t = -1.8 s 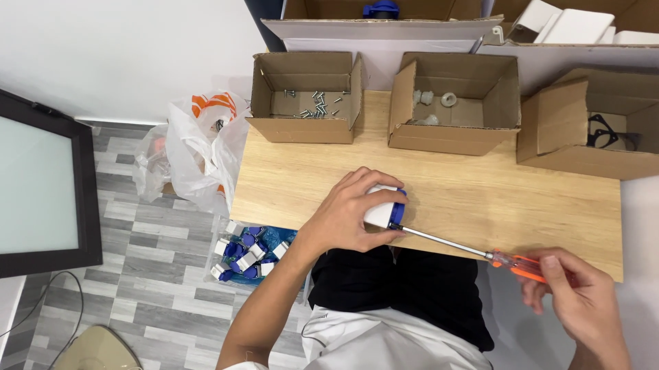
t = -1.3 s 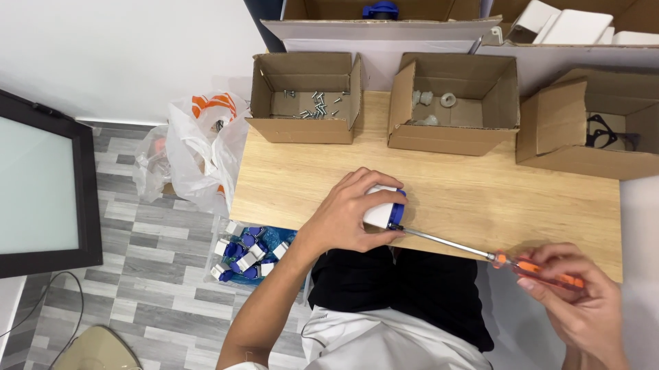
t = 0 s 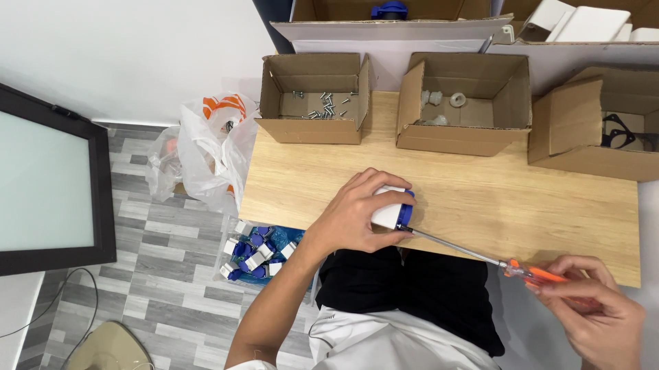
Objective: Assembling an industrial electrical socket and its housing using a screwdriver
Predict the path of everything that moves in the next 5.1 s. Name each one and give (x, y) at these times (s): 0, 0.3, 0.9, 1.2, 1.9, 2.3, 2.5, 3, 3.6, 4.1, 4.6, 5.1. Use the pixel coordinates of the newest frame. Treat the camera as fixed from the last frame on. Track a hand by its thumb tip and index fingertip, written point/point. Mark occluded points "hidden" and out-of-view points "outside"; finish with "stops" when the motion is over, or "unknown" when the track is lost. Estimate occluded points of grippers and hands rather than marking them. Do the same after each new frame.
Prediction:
orange-handled screwdriver: (511, 267) (506, 269) (509, 274) (507, 273) (510, 269) (508, 274) (513, 269) (510, 274) (522, 264) (526, 261) (528, 261) (530, 265)
left hand: (413, 235)/(412, 204) (411, 234)/(411, 205) (410, 230)/(416, 207) (407, 228)/(414, 206) (407, 228)/(414, 206) (407, 228)/(414, 206) (407, 229)/(415, 206) (405, 229)/(415, 206) (402, 226)/(405, 228) (413, 213)/(414, 209) (370, 156)/(371, 135) (413, 225)/(406, 192)
right hand: (533, 293)/(544, 287) (537, 284)/(525, 266) (531, 307)/(547, 317) (552, 294)/(550, 263) (535, 301)/(551, 296) (551, 285)/(544, 280) (540, 297)/(556, 290) (549, 291)/(543, 276) (560, 289)/(561, 268) (562, 286)/(563, 267) (564, 288)/(565, 266) (571, 292)/(574, 269)

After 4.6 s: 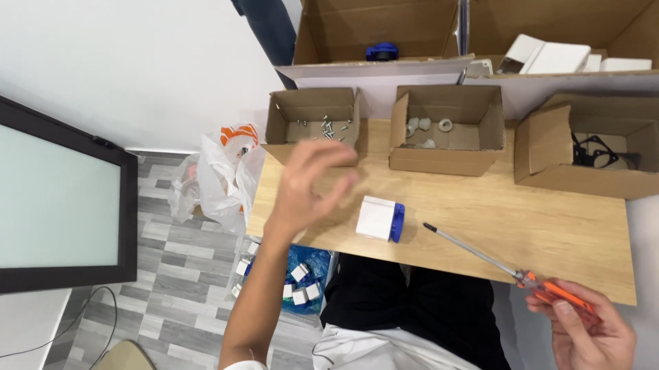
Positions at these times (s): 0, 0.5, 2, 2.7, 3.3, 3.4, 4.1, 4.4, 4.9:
orange-handled screwdriver: (523, 277) (524, 280) (505, 276) (504, 278) (508, 267) (506, 266) (507, 268) (509, 271) (510, 265)
left hand: (356, 174)/(356, 156) (400, 238)/(395, 208) (413, 244)/(408, 210) stops
right hand: (560, 304)/(560, 283) (564, 308)/(567, 285) (548, 295)/(542, 276) (551, 274)/(538, 327) (537, 295)/(551, 271) (539, 287)/(545, 260) (544, 291)/(550, 266) (552, 266)/(544, 272) (550, 289)/(555, 264)

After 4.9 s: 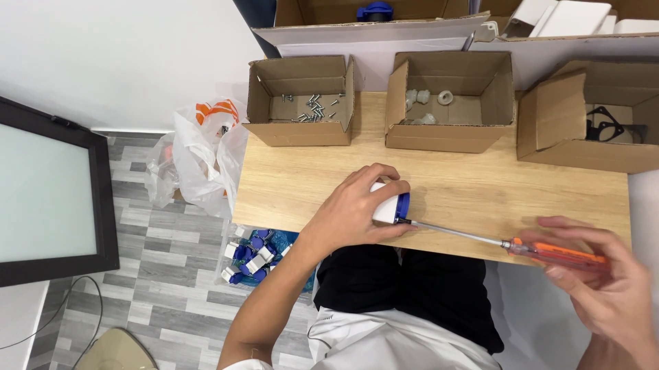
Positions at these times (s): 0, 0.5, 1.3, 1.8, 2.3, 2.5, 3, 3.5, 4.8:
orange-handled screwdriver: (512, 245) (514, 252) (515, 253) (512, 248) (509, 248) (513, 255) (506, 267) (532, 257) (536, 256)
small silver screw: hidden (398, 217) (399, 216) (400, 216) (401, 216) (400, 216) (400, 217) hidden (412, 210)
left hand: (415, 228)/(408, 188) (407, 223)/(412, 195) (406, 216)/(411, 192) (406, 215)/(411, 191) (407, 217)/(412, 192) (408, 216)/(413, 192) (412, 216)/(413, 192) (406, 222)/(409, 209) (408, 208)/(408, 209)
right hand: (552, 268)/(559, 242) (543, 277)/(553, 262) (546, 281)/(558, 288) (550, 261)/(550, 247) (560, 253)/(540, 238) (554, 269)/(549, 260) (552, 290)/(542, 273) (580, 282)/(572, 271) (579, 283)/(578, 272)

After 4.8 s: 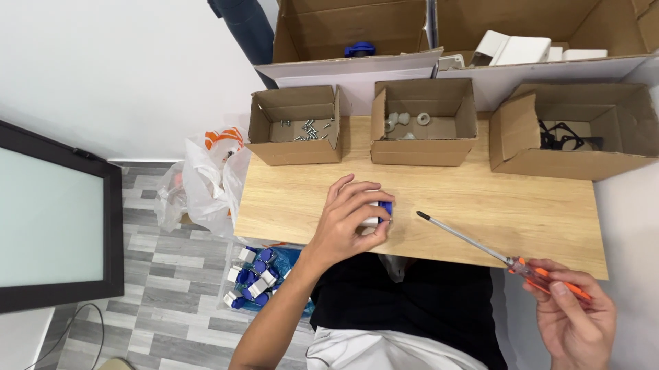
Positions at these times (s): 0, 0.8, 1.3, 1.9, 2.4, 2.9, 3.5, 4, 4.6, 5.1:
orange-handled screwdriver: (514, 264) (511, 239) (493, 222) (448, 194) stops
white square socket housing: (369, 215) (362, 203) (362, 203) (357, 206) (355, 205) (326, 189) (332, 185) stops
blue socket with flip lid: (385, 212) (386, 203) (386, 203) (381, 205) (382, 209) (411, 211) (416, 219) (420, 223) (410, 221) (421, 215)
black rubber gasket: hidden (380, 203) (380, 203) (376, 205) (377, 208) (417, 210) (414, 216) (418, 221) (541, 140) hidden
left hand: (388, 218)/(386, 218) (308, 125)/(308, 122) (302, 130)/(305, 131) (387, 234)/(372, 191) (377, 230)/(372, 192) (360, 221)/(348, 183) (405, 233)/(403, 228) (403, 227)/(403, 226) (513, 153)/(509, 145) (552, 115)/(557, 112)
right hand: (556, 289)/(553, 278) (547, 260)/(543, 255) (514, 236)/(517, 228) (456, 214)/(457, 197) (381, 227)/(379, 190) (413, 233)/(414, 186) (417, 233)/(413, 195) (426, 231)/(414, 199) (411, 237)/(404, 200) (422, 226)/(419, 190)

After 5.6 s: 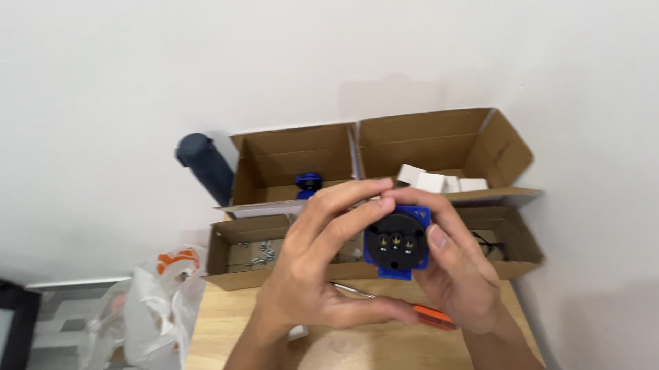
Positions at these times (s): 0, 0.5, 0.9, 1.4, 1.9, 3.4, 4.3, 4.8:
blue socket with flip lid: (396, 242) (341, 198) (348, 193) (362, 197) (356, 201) (332, 210) (354, 218) (382, 244)
left hand: (413, 317)/(386, 203) (356, 216)/(333, 164) (350, 205)/(333, 157) (340, 195)/(353, 169) (362, 240)/(345, 158) (321, 237)/(330, 166) (333, 247)/(355, 180) (360, 271)/(395, 202)
right hand: (430, 232)/(392, 198) (374, 195)/(353, 164) (352, 241)/(362, 162) (358, 228)/(378, 173) (365, 237)/(388, 210) (345, 236)/(352, 231) (375, 247)/(385, 229) (447, 224)/(442, 201)

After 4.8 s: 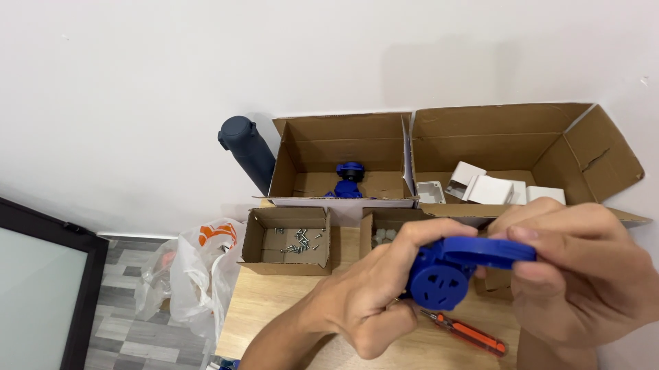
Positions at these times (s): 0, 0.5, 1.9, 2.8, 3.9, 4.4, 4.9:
blue socket with flip lid: (441, 275) (444, 282) (439, 271) (396, 230) (397, 236) (395, 220) (412, 221)
left hand: (410, 303)/(463, 228) (400, 313)/(471, 232) (410, 298)/(429, 179) (383, 267)/(397, 175) (384, 243)/(402, 192) (383, 220)/(395, 193) (398, 280)/(377, 162)
right hand: (530, 265)/(526, 232) (526, 221)/(512, 212) (524, 201)/(496, 185) (414, 257)/(416, 241) (406, 266)/(428, 201) (407, 251)/(415, 190) (418, 236)/(432, 207)

